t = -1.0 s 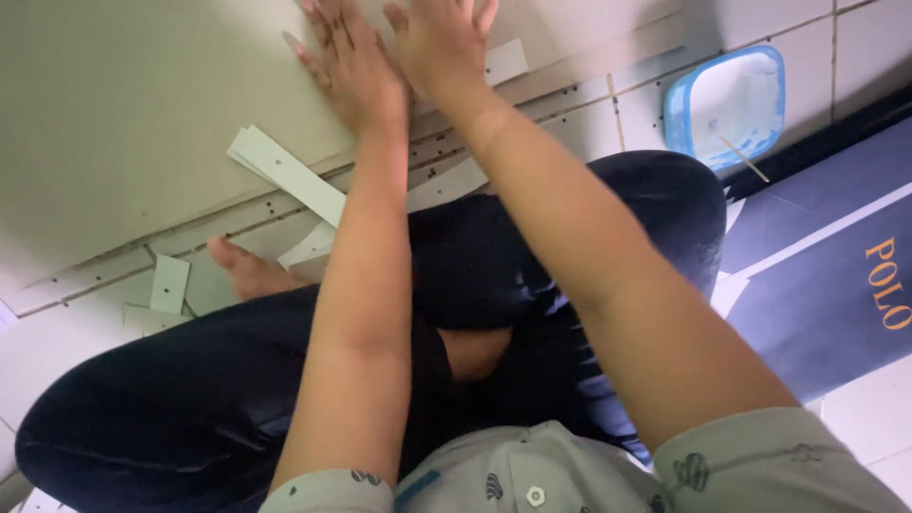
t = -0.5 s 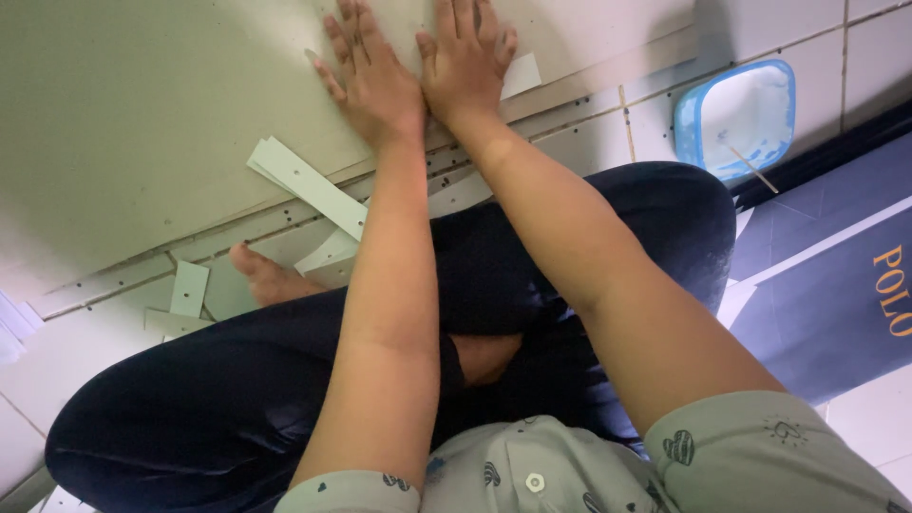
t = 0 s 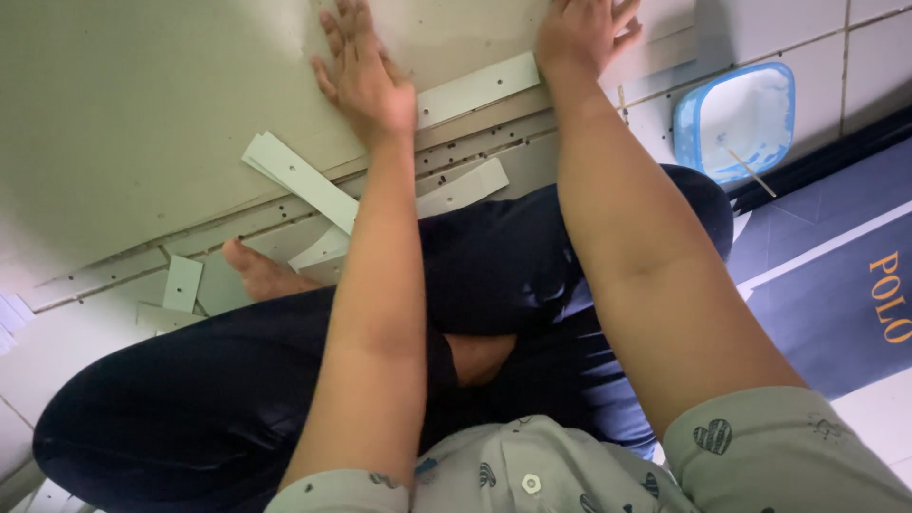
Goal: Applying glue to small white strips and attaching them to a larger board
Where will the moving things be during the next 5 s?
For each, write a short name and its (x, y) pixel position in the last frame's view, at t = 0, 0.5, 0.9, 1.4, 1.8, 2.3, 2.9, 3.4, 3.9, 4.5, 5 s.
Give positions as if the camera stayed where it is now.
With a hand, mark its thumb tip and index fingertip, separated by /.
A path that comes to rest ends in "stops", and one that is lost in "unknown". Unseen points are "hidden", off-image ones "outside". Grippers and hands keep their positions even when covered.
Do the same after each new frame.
large beige board: (285, 93) (285, 93) (285, 93) (285, 93) (285, 93) (274, 95) (269, 121) (271, 137) stops
white strip with two holes: (473, 91) (473, 91) (473, 91) (473, 91) (473, 91) (446, 198) (448, 237) (451, 246) (454, 231) (453, 218) (452, 221)
left hand: (374, 57)/(359, 0) (382, 57)/(361, 15) (364, 74)/(352, 7) (394, 119)/(320, 54) (388, 126)/(321, 61) (388, 128)/(318, 66) (393, 159)/(325, 95) (396, 171)/(327, 105) (383, 159)/(329, 102) stops
right hand: outside (424, 27)/outside outside (442, 144)/(415, 100) (517, 128)/(496, 64) (532, 140)/(510, 69) (539, 145)/(525, 100) (552, 137)/(519, 88) (551, 136)/(550, 92) (547, 126)/(529, 97) (546, 126)/(525, 96)

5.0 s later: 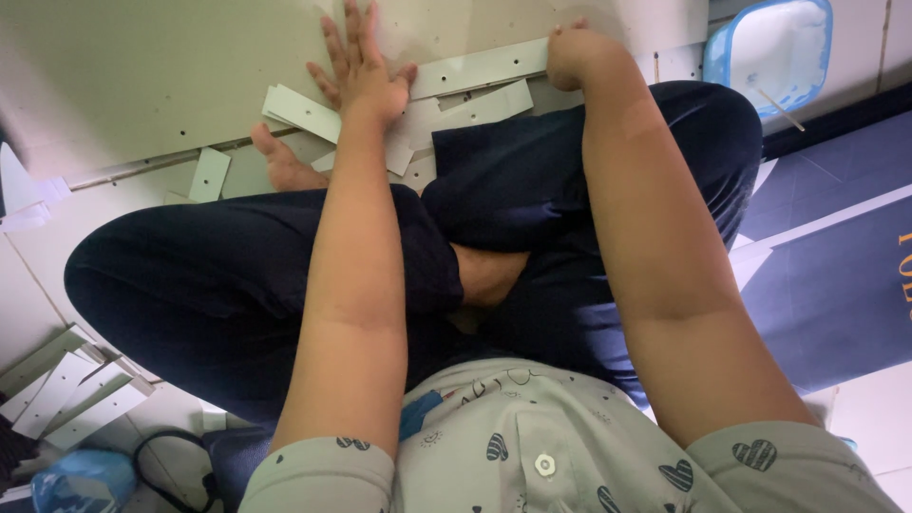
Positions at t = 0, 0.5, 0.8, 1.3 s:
right hand: (576, 58)/(558, 32) (573, 60)/(564, 43) (573, 58)/(537, 22) (572, 60)/(545, 9)

